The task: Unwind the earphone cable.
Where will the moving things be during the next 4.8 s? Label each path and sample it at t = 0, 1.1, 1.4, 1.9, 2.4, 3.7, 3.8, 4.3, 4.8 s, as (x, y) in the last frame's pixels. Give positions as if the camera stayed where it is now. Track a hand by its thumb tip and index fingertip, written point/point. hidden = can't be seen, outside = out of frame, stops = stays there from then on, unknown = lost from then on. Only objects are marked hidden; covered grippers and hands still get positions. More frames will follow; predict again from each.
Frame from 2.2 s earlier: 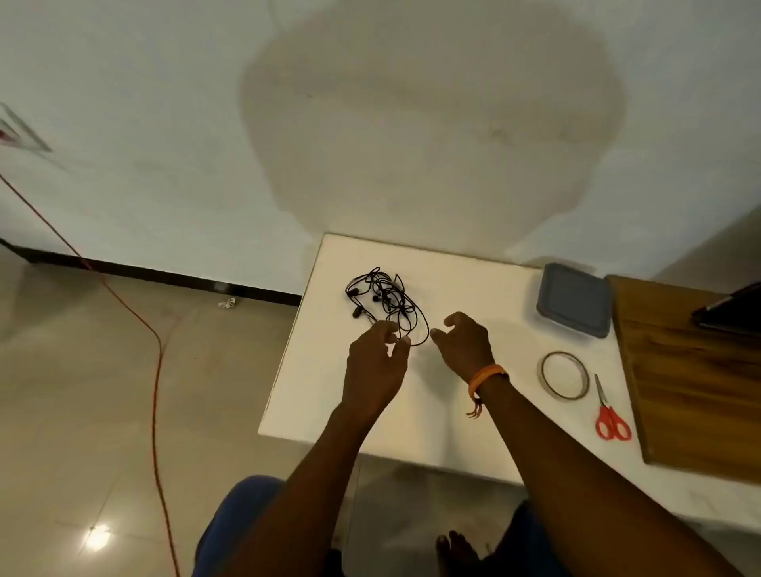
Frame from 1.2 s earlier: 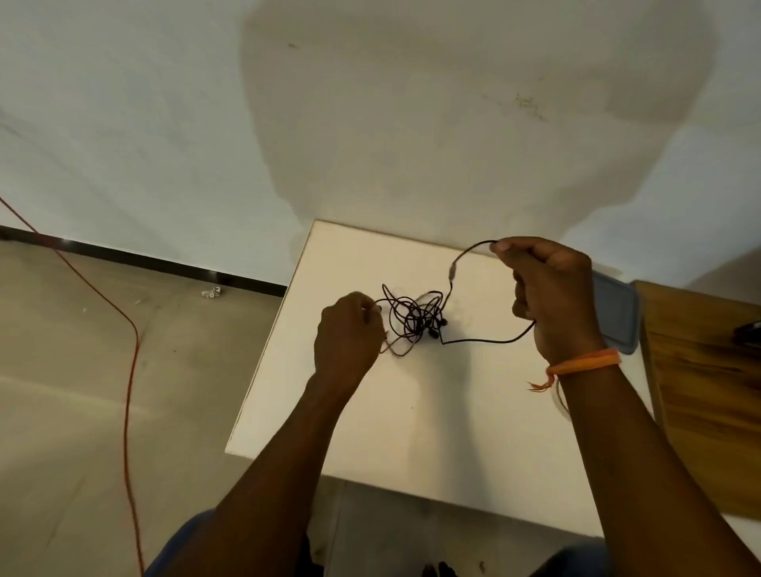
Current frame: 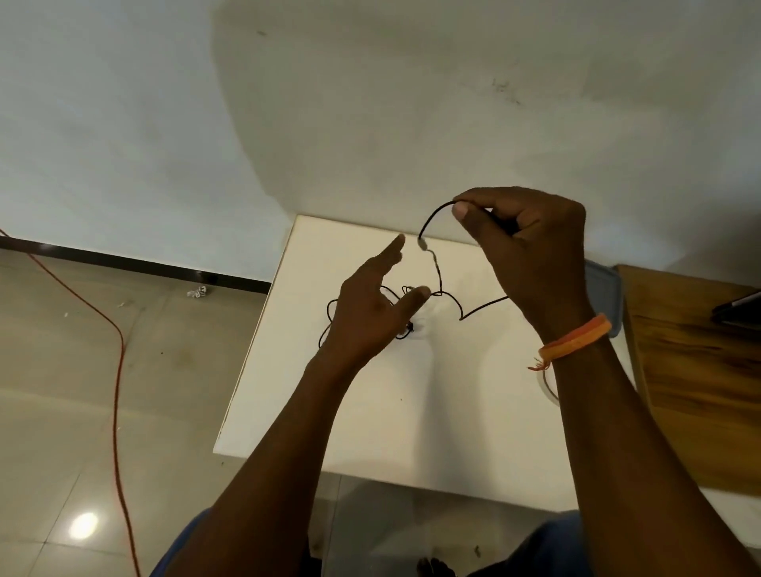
black wired earphones: (440, 280) (417, 302) (441, 277) (449, 267) (481, 263) (421, 339) (421, 338) (444, 261) (500, 214)
tangled black cable bundle: (386, 319) (386, 319) (386, 319) (386, 319) (386, 319) (373, 341) (375, 341) (335, 309) (335, 309)
left hand: (425, 288)/(400, 236) (406, 272)/(409, 299) (410, 291)/(414, 292) (394, 279)/(407, 273) (391, 344)/(386, 321) (344, 315)/(363, 309) (338, 314)/(358, 302) (404, 300)/(399, 267) (393, 294)/(402, 301)
right hand: (467, 195)/(461, 191) (382, 277)/(400, 285) (435, 232)/(463, 254) (479, 199)/(491, 221) (505, 149)/(516, 197) (438, 328)/(435, 325) (440, 330)/(445, 328) (453, 226)/(454, 235) (602, 135)/(588, 152)

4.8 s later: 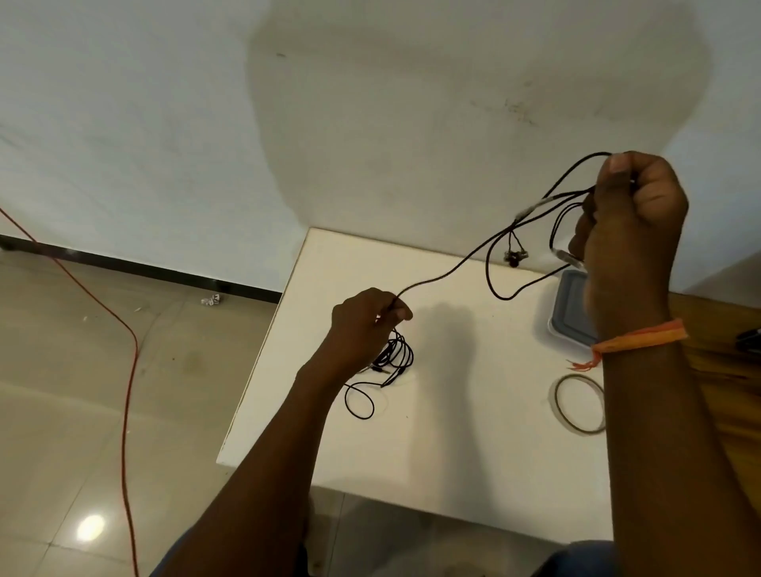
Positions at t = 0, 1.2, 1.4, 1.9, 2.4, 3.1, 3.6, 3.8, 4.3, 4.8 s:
black wired earphones: (511, 232) (470, 341) (474, 371) (512, 416) (494, 390) (461, 362) (463, 348) (449, 361) (457, 345) (455, 354)
left hand: (402, 308)/(411, 316) (404, 341)/(390, 357) (402, 364)/(385, 389) (437, 406)/(416, 361) (459, 360)/(467, 372) (441, 324)/(444, 335) (436, 332)/(445, 343) (454, 327)/(465, 336) (431, 342)/(442, 347) (432, 341)/(422, 325)
right hand: (617, 155)/(603, 172) (508, 333)/(514, 338) (550, 339)/(545, 335) (598, 358)/(578, 338) (571, 329)/(572, 323) (482, 323)/(475, 322) (552, 272)/(545, 275) (479, 325)/(464, 278) (544, 268)/(535, 270) (516, 313)/(515, 322)

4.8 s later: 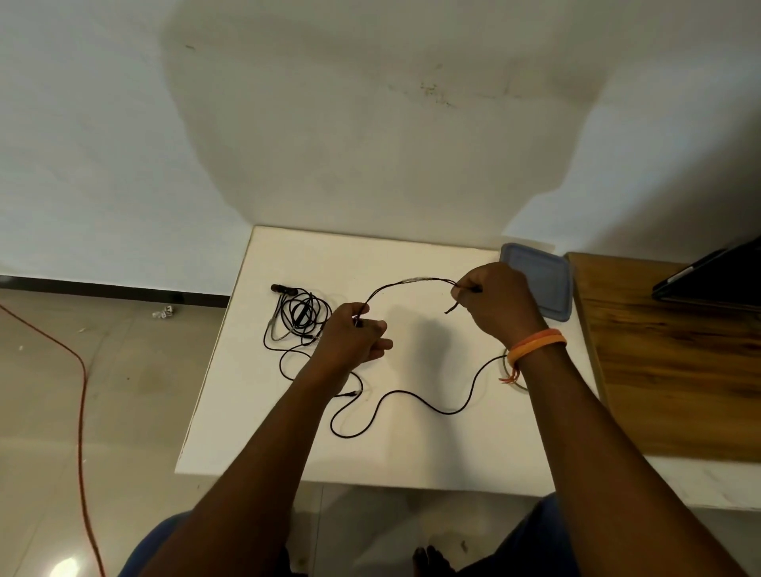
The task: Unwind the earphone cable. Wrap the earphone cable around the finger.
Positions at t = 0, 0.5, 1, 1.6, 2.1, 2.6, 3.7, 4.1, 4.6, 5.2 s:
black wired earphones: (404, 333) (410, 346) (421, 338) (425, 340) (432, 352) (437, 371) (431, 370) (416, 358) (431, 357) (412, 332)
left hand: (381, 323)/(371, 309) (372, 333)/(376, 336) (409, 300)/(410, 274) (409, 302)/(413, 305) (393, 316)/(398, 316) (398, 367)/(402, 367) (418, 283)/(442, 308) (432, 297)/(443, 301) (440, 273)/(454, 298) (388, 252)/(399, 254)
right hand: (456, 287)/(456, 296) (473, 284)/(465, 273) (460, 284)/(458, 278) (466, 307)/(468, 307) (493, 304)/(494, 309) (472, 339)/(475, 351) (459, 323)/(444, 333) (446, 327)/(432, 339) (471, 310)/(453, 321) (442, 329)/(429, 345)

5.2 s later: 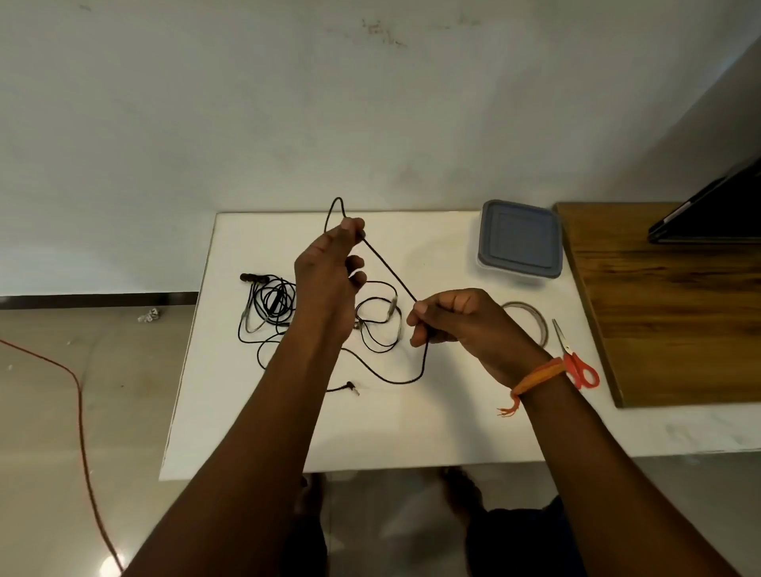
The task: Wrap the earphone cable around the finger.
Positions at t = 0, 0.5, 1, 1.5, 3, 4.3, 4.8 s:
black wired earphones: (386, 309) (403, 320) (391, 304) (404, 300) (388, 290) (425, 281) (414, 284)
left hand: (351, 225)/(364, 225) (394, 239)/(437, 265) (371, 242)/(383, 243) (420, 266)/(429, 276) (373, 230)/(393, 236) (448, 321)/(467, 327) (454, 345)/(499, 359)
right hand: (419, 303)/(408, 321) (441, 277)/(426, 293) (415, 311)/(405, 327) (420, 296)/(409, 314) (408, 359)/(409, 375) (448, 270)/(434, 277) (435, 279)/(411, 291)

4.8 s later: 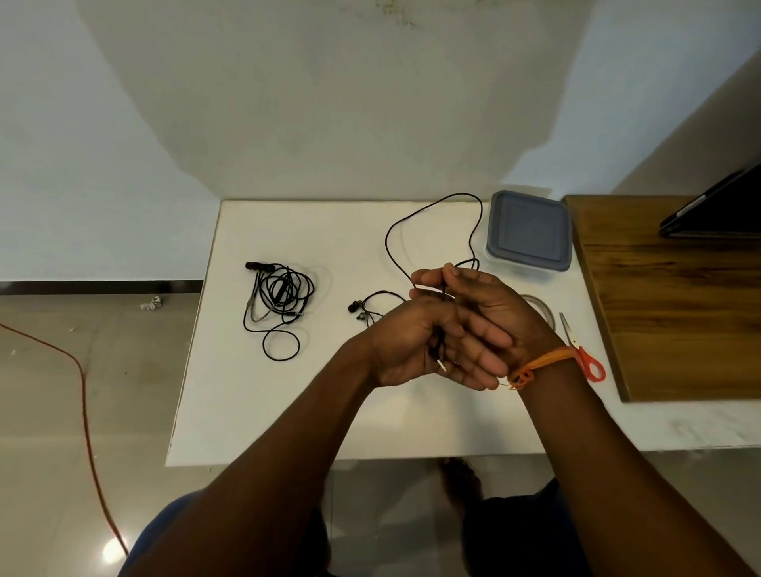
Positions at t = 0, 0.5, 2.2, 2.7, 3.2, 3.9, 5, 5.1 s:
black wired earphones: (422, 274) (420, 260) (402, 266) (392, 283) (412, 283) (409, 289) (378, 292) (369, 294)
left hand: (462, 336)/(508, 351) (445, 295)/(493, 267) (442, 312)/(491, 304) (369, 280)/(391, 213) (397, 311)/(429, 322) (446, 266)/(417, 346) (352, 215)/(362, 189) (339, 212)/(345, 186)
right hand: (444, 269)/(420, 280) (426, 298)/(418, 297) unknown

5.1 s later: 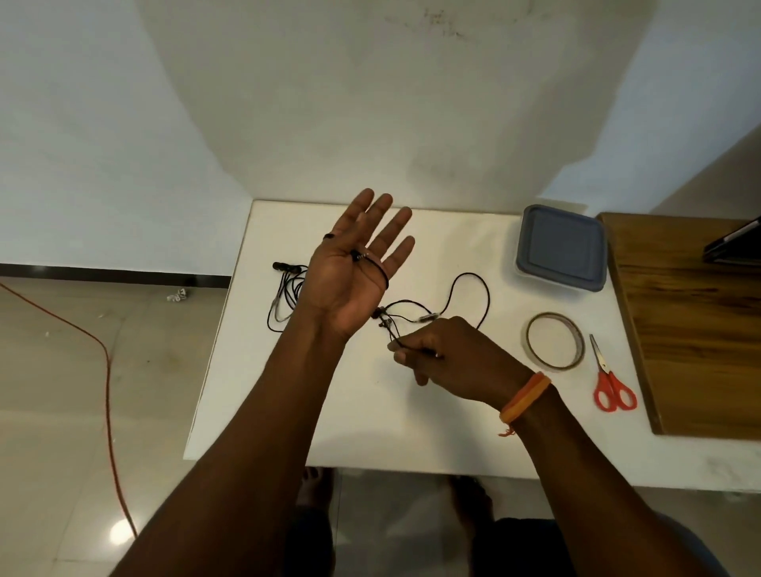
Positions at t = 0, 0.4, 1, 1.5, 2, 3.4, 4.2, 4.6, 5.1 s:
black wired earphones: (398, 303) (400, 310) (433, 338) (435, 315) (383, 301) (434, 346) (392, 278) (394, 305) (430, 326)
left hand: (375, 220)/(381, 194) (411, 255)/(428, 247) (496, 315)/(504, 402) (456, 247)/(520, 255) (353, 214)/(365, 205) (489, 327)/(503, 388) (377, 206)/(425, 193) (372, 219)/(395, 224) (459, 258)/(491, 349)
right hand: (393, 348)/(413, 375) (432, 313)/(424, 311) (462, 312)/(461, 295) (448, 315)/(437, 311) (419, 333)/(413, 346) (455, 300)/(454, 287) (414, 298)/(407, 326) (424, 313)/(419, 321) (457, 285)/(450, 287)

